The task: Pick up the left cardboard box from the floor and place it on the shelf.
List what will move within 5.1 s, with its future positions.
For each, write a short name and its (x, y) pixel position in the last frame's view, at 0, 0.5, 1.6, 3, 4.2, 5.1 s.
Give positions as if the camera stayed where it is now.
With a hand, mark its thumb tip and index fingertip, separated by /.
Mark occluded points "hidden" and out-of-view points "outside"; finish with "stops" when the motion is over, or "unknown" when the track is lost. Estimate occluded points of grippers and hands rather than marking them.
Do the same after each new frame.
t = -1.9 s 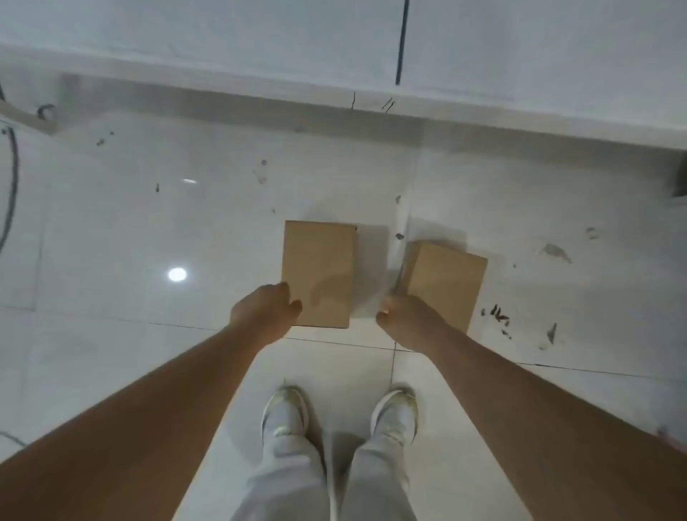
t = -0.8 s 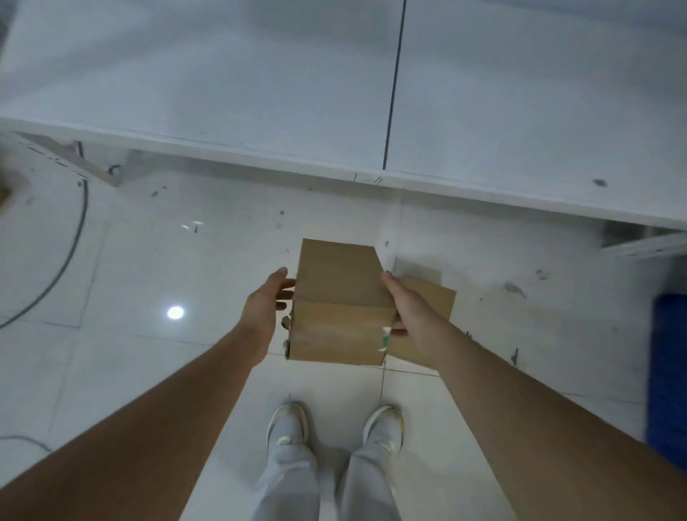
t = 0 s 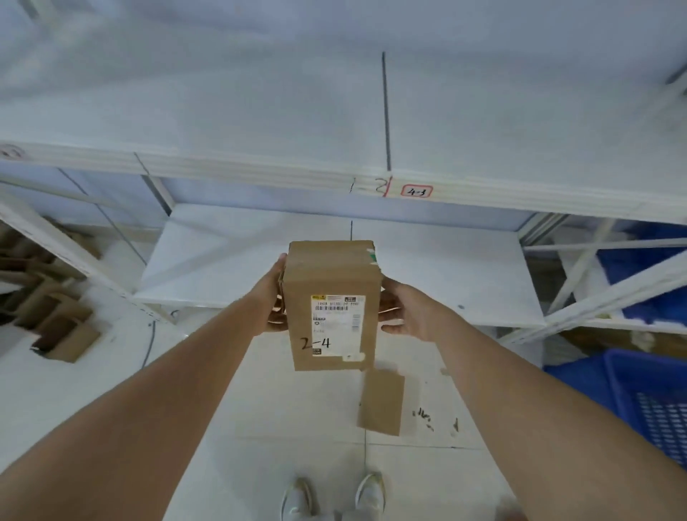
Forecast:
cardboard box marked 2-4: (332, 306) (383, 167) outside hidden hidden hidden
left hand: (291, 256)/(301, 295) (310, 77)/(333, 148) unknown
right hand: (373, 279)/(371, 306) (468, 97)/(432, 178) outside unknown

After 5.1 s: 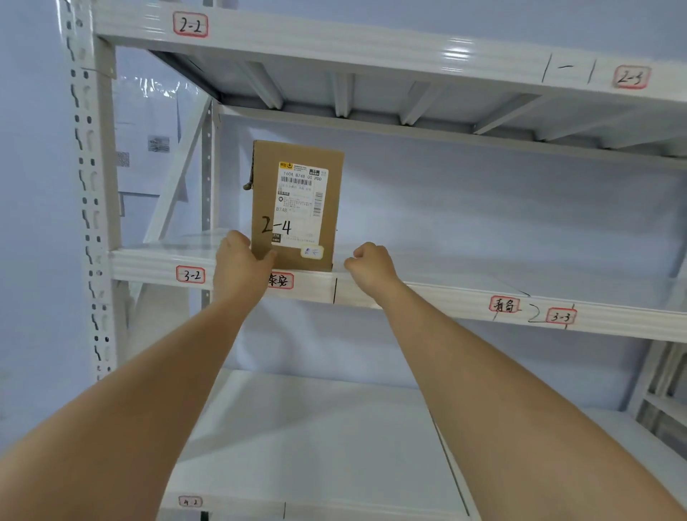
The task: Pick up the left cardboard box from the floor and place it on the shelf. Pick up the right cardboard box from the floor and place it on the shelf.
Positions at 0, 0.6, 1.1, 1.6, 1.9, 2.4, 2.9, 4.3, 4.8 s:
left hand: (271, 249)/(248, 244) (381, 381)/(367, 364) outside outside outside outside outside outside outside
right hand: (353, 265)/(347, 269) (428, 380)/(426, 375) outside outside outside outside outside outside outside

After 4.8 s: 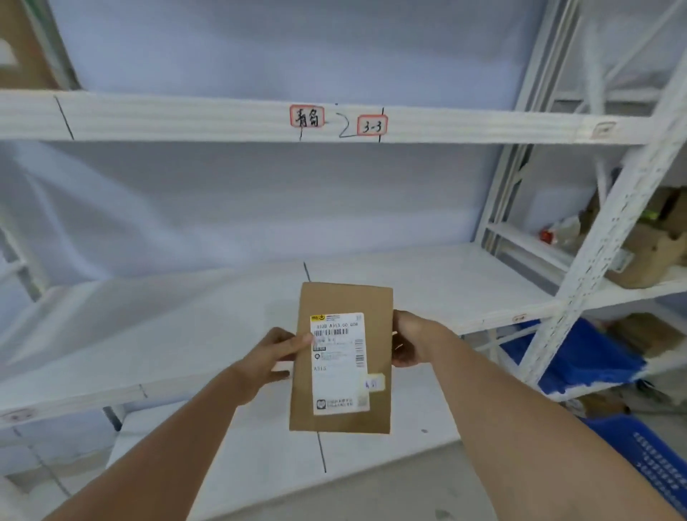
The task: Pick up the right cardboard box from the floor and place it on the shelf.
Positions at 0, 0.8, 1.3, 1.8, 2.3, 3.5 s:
cardboard box with white shipping label: (342, 358) (282, 149) (295, 51) outside (300, 16) (287, 16)
left hand: (315, 335)/(302, 341) (231, 68)/(230, 132) (269, 20)/(237, 23) outside (281, 3)/outside (237, 73)/(234, 83)
right hand: (379, 321)/(384, 336) (328, 75)/(316, 116) outside/(324, 30) outside (331, 16)/(341, 4) (334, 81)/(343, 75)

